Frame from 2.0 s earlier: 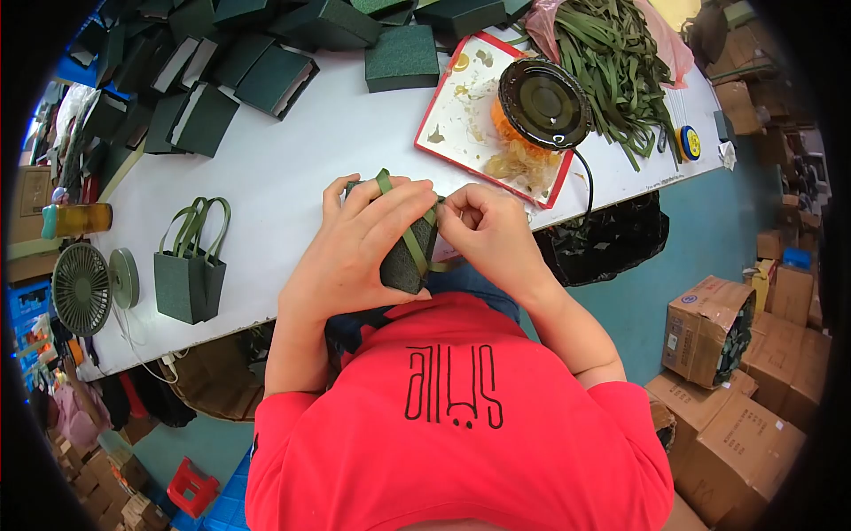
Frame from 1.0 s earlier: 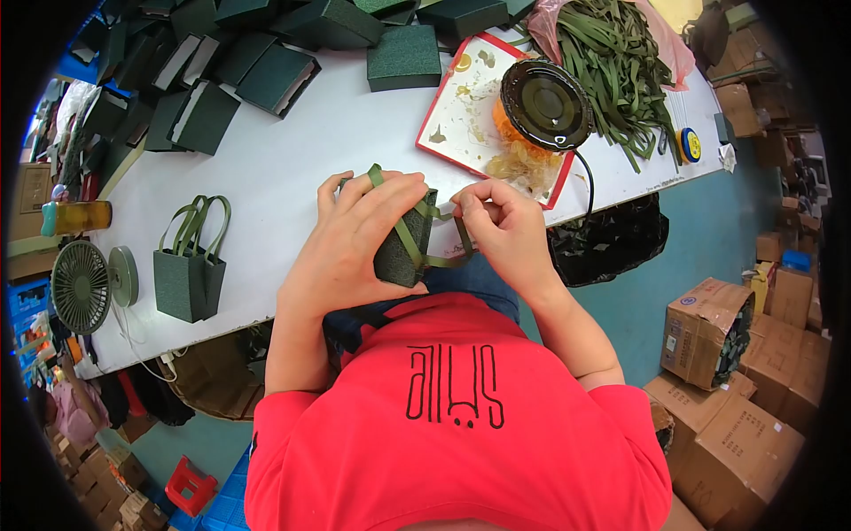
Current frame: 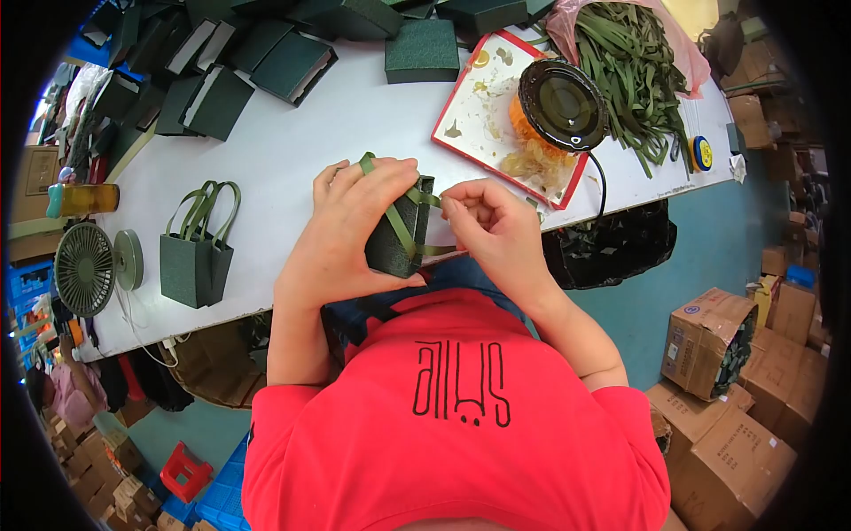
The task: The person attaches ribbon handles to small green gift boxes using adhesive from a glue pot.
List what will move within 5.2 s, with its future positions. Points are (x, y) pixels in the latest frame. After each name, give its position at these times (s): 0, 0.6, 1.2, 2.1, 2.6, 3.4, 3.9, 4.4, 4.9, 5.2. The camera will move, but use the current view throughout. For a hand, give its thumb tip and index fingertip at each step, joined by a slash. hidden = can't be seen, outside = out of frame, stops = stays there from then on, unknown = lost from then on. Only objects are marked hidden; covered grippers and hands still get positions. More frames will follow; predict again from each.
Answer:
green gift box with ribbon handles: (396, 230) (405, 232) (230, 222) (209, 273) stops
green gift box: (422, 50) (422, 50) (422, 50) (422, 50) (422, 50) (422, 50) (423, 53) (335, 169) (341, 187) (342, 179)
left hand: (413, 278)/(416, 173) (419, 279)/(431, 184) (268, 232)/(196, 179) (465, 243)/(471, 220) (449, 216)/(440, 218) (481, 214)/(477, 211) (421, 83)/(423, 46) (349, 188)/(335, 127) (349, 234)/(351, 173) (375, 202)/(335, 139)
right hand: (447, 208)/(448, 206) (453, 209)/(450, 210) (495, 205)/(492, 202) (485, 217)/(470, 239) (465, 224)/(468, 234) (511, 225)/(521, 217) (640, 186)/(632, 187) (647, 167)/(640, 169) (641, 130)/(647, 130) (648, 149)/(645, 141)

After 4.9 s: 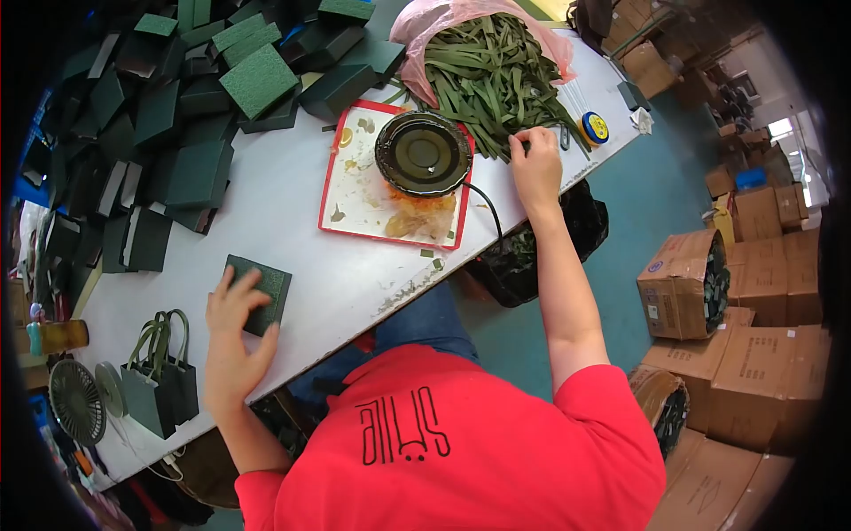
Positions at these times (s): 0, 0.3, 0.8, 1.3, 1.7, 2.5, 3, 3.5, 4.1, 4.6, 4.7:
green gift box: (259, 295) (259, 286) (274, 285) (272, 285) (273, 285) (301, 297) (322, 317) (335, 320) (323, 306) (286, 314) (288, 313)
green ribbon strip: hidden hidden (470, 216) (463, 225) (452, 228) (408, 276) (355, 337) (366, 323) (378, 308) (386, 292) (388, 288)
left hand: (276, 333)/(260, 283) (290, 299)/(240, 256) (297, 313)/(251, 248) (297, 311)/(255, 250) (295, 313)/(256, 249) (325, 337)/(290, 258) (335, 355)/(310, 267) (339, 349)/(332, 282) (337, 337)/(306, 266) (315, 349)/(269, 279) (316, 348)/(272, 277)
right hand: (515, 138)/(523, 136) (521, 157)/(518, 150) (501, 248)/(495, 235) (463, 215)/(456, 215) (452, 195)/(446, 208) (407, 281)/(409, 291) (352, 337)/(370, 347) (361, 337)/(379, 347) (376, 309)/(353, 313) (468, 234)/(452, 228) (468, 230)/(454, 226)

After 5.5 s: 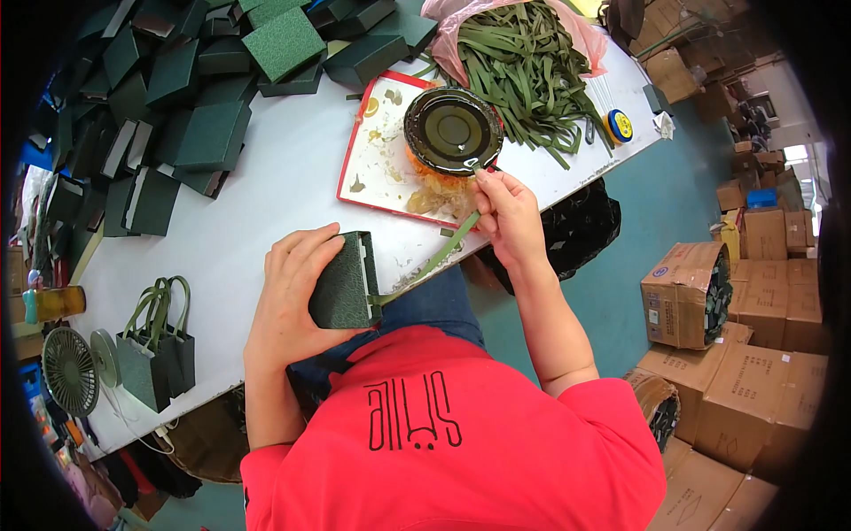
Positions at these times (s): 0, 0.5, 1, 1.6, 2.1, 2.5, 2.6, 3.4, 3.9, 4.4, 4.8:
green gift box: (343, 281) (347, 297) (349, 306) (347, 300) (355, 303) (349, 298) (351, 298) (277, 283) (290, 265) (263, 265) (273, 270)
green ribbon strip: (436, 258) (422, 326) (428, 333) (395, 290) (398, 316) (399, 293) (401, 294) (304, 188) (270, 176) (270, 230) (273, 276)
green ribbon strip: hidden hidden hidden hidden hidden hidden hidden hidden hidden (535, 121) (529, 212)
left hand: (358, 322)/(342, 241) (357, 335)/(345, 247) (359, 337)/(354, 259) (353, 340)/(348, 255) (358, 337)/(363, 262) (353, 337)/(353, 259) (354, 337)/(355, 261) (267, 275)/(252, 239) (258, 260)/(245, 253) (294, 303)/(278, 285) (299, 310)/(282, 246)
right hand: (483, 171)/(474, 186) (403, 276)/(408, 286) (385, 274)/(399, 288) (444, 220)/(426, 209) (388, 267)/(392, 273) (407, 256)/(407, 257) (398, 265)/(401, 266) (547, 167)/(558, 171) (534, 129)/(539, 128) (526, 124)/(533, 126) (539, 225)/(534, 220)

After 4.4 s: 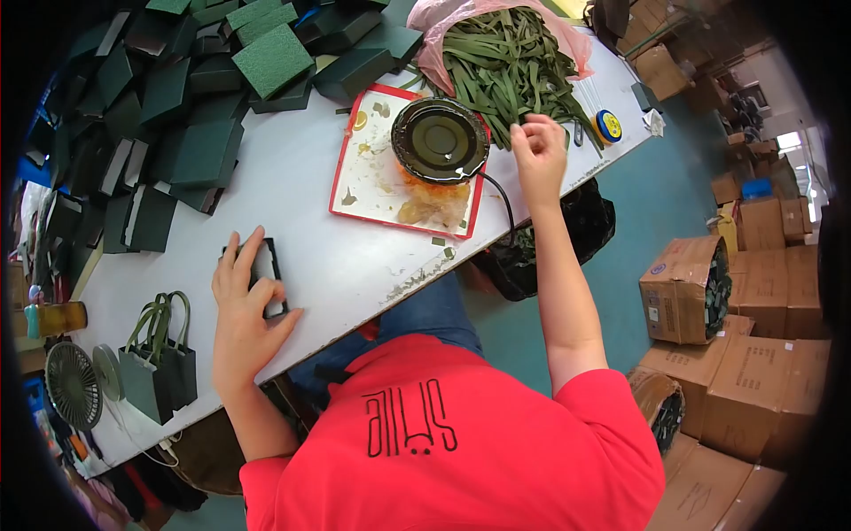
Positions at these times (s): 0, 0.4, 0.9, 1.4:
green ribbon strip: (265, 245) (270, 289) (272, 298) (276, 298)
green ribbon strip: (521, 126) (515, 218) (461, 220) (454, 228)
left hand: (291, 315)/(275, 298) (296, 322)/(277, 260) (293, 326)/(272, 256) (296, 327)/(274, 253)
right hand: (513, 130)/(519, 131) (525, 230)/(520, 225) (471, 190)/(467, 195) (465, 180)/(463, 193)

